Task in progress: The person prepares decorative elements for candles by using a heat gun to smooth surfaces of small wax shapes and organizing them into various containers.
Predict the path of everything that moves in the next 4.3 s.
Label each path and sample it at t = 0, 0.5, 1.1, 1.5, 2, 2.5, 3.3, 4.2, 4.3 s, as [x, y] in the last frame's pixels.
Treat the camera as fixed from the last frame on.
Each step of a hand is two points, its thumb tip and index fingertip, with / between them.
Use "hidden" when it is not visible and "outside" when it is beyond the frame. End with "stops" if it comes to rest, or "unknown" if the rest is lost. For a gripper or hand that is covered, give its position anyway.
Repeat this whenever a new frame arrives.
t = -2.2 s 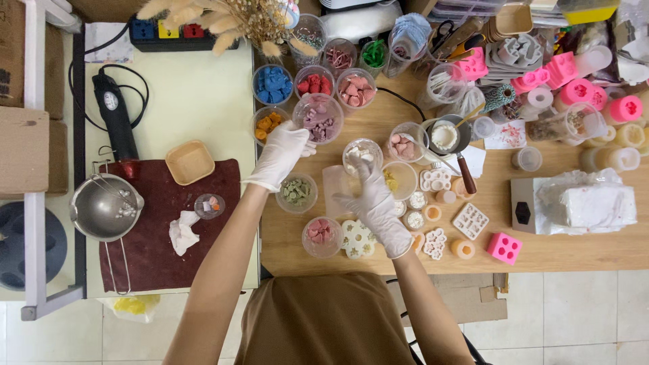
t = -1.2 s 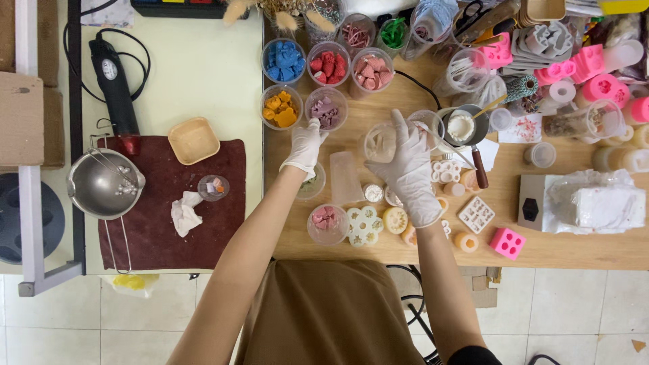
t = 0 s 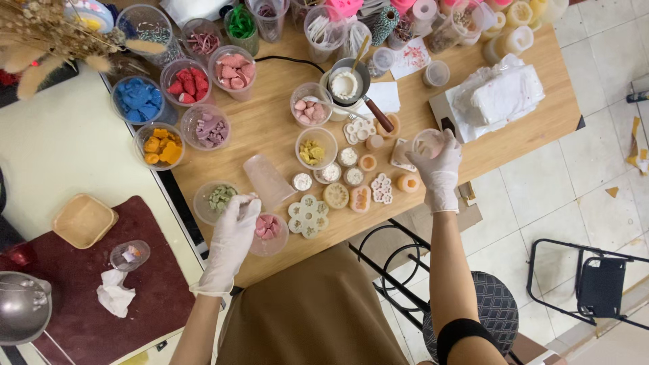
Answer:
clear cup of pale pink wax with a pipette: [310, 105] [310, 105] [288, 108] [251, 113] stops
empty clear plastic cup: [268, 180] [268, 180] [268, 180] [268, 180] [268, 180] [274, 179] [448, 105] [423, 102] [423, 102]
left hand: [258, 203]/[256, 200] [247, 220]/[243, 216] [213, 244]/[210, 238] [206, 246]/[204, 240] [208, 240]/[207, 235] [215, 233]/[212, 229] [227, 233]/[227, 228] [223, 236]/[215, 234] [222, 236]/[214, 235]
right hand: [408, 157]/[450, 130] [354, 131]/[375, 100] [276, 123]/[292, 82] [244, 139]/[253, 88] [243, 137]/[252, 85] [292, 201]/[284, 183] [474, 110]/[475, 108] [456, 100]/[456, 103] [471, 102]/[474, 98]

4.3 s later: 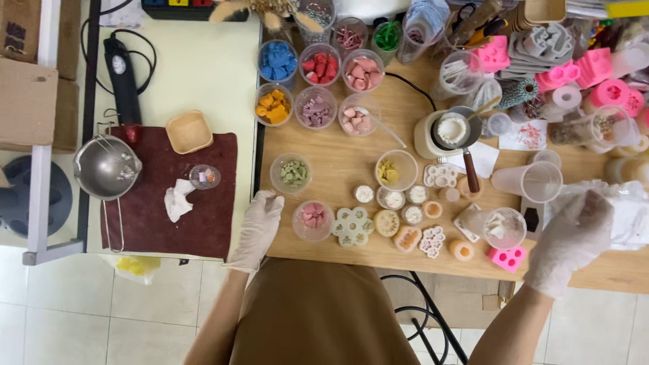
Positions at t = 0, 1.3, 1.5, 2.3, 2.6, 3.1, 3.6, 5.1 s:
clear cup of sage green wax pieces: [291, 173] [280, 205] [321, 222] [366, 234] [353, 230] stops
clear cup of bright pink wax pieces: [313, 219] [384, 224] [428, 242] [428, 249] [422, 246] [432, 250] stops
black heat gun with red nozzle: [123, 86] [123, 86] [123, 86] [123, 86] [123, 86] [102, 76] [111, 60] [144, 69]
left hand: [282, 200]/[276, 195] [268, 215]/[265, 221] [309, 222]/[302, 228] [348, 227]/[339, 230] [249, 190]/[246, 188] [135, 83]/[91, 73] [116, 35]/[112, 32] [84, 9]/[111, 24]
right hand: [587, 204]/[591, 202] [370, 247]/[417, 204] [406, 259]/[462, 231] [402, 264]/[460, 242] [396, 266]/[457, 231] [399, 219]/[444, 195] [417, 270]/[463, 258] [262, 144]/[277, 78]

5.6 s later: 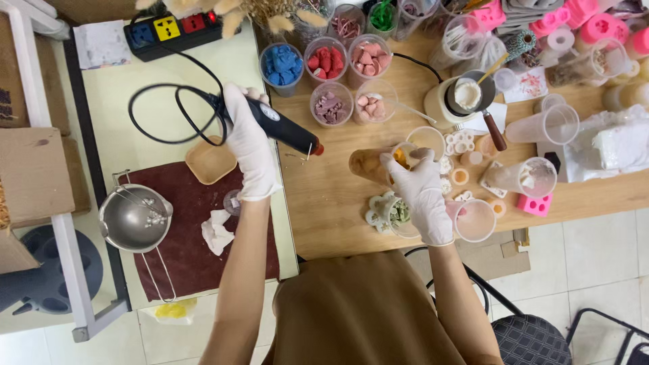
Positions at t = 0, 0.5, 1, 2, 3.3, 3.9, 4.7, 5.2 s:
black heat gun with red nozzle: [272, 124] [297, 148] [299, 148] [301, 146] [302, 146] [296, 145] stops
left hand: [229, 86]/[244, 92] [262, 120]/[273, 114] [263, 121]/[275, 115] [261, 121]/[272, 115] [262, 121]/[274, 116] [252, 122]/[264, 116] stops
right hand: [383, 159]/[412, 155] [386, 157]/[414, 160] [388, 161]/[414, 165] [392, 163]/[420, 167] [396, 162]/[421, 168] [397, 163]/[421, 168] [398, 164]/[419, 170] [399, 166]/[416, 171]

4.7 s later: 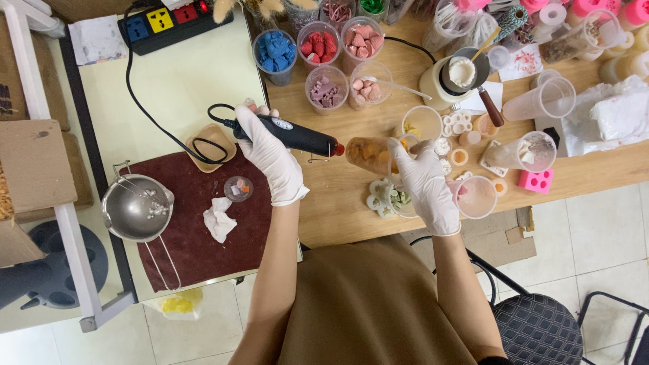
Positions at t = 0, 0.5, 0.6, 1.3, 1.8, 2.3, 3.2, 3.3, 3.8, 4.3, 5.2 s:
black heat gun with red nozzle: [289, 134] [289, 135] [289, 135] [289, 134] [286, 134] [286, 138] [284, 136] [284, 135] [268, 130] [275, 150] [175, 98]
clear cup of orange wax pieces: [373, 154] [374, 155] [374, 155] [373, 155] [373, 155] [373, 155] [369, 154] [370, 152] [371, 161] [366, 161] [362, 169]
left hand: [240, 109]/[253, 104] [242, 110]/[254, 105] [241, 110]/[253, 105] [240, 109]/[253, 105] [234, 112]/[248, 106] [235, 116]/[249, 110] [234, 112]/[248, 108] [235, 113]/[249, 108] [215, 113]/[229, 105] [225, 131]/[238, 126] [123, 48]/[145, 64]
right hand: [392, 142]/[413, 149] [392, 142]/[411, 149] [393, 142]/[411, 150] [391, 142]/[409, 147] [392, 144]/[409, 146] [387, 143]/[406, 146] [386, 142]/[405, 149] [387, 140]/[407, 147] [386, 148]/[406, 151] [382, 150]/[403, 153] [373, 153]/[393, 156]

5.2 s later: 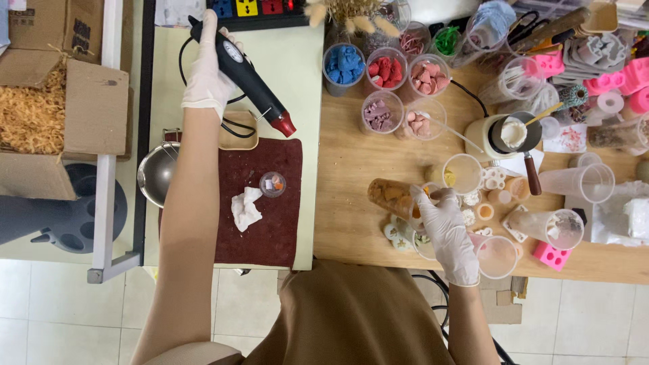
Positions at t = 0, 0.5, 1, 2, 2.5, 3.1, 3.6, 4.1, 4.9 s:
black heat gun with red nozzle: [244, 77] [265, 81] [269, 73] [269, 71] stops
clear cup of orange wax pieces: [396, 198] [394, 191] [384, 189] [380, 184] [379, 189] [384, 191] [342, 123] [330, 101] [337, 100]
crumpled white tissue: [245, 208] [245, 208] [245, 208] [245, 208] [269, 207] [363, 206] [257, 180] [243, 188] hidden
left hand: [209, 14]/[222, 34] [239, 26]/[222, 45] [243, 38]/[214, 48] [268, 36]/[230, 18] [267, 213]/[259, 192] [358, 202]/[360, 206] [260, 197]/[254, 188] [239, 200]/[213, 164] [273, 45]/[244, 37]
right hand: [414, 187]/[429, 194] [413, 181]/[424, 188] [402, 180]/[416, 184] [397, 176]/[409, 180] [395, 179]/[409, 182] [401, 186]/[411, 187] [336, 145]/[350, 94] [322, 119]/[341, 76] [329, 119]/[354, 78]

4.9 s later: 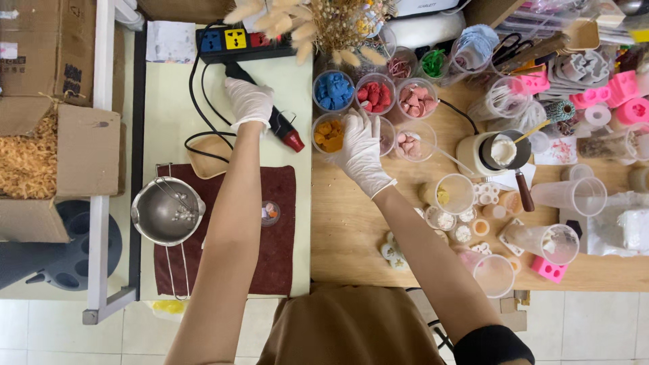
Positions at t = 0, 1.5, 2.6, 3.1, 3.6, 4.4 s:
black heat gun with red nozzle: [264, 105] [336, 164] [349, 185] [357, 188] [350, 195] [359, 195]
clear cup of orange wax pieces: [331, 135] [344, 144] stops
left hand: [266, 86]/[237, 80] [351, 167]/[335, 141] [364, 193]/[349, 161] [372, 186]/[354, 166] [366, 199]/[349, 183] [374, 203]/[358, 184]
right hand: [324, 155]/[346, 117] [414, 246]/[417, 231] [398, 324]/[397, 314] [433, 364]/[429, 349] [422, 354]/[421, 341] [387, 325]/[388, 314]

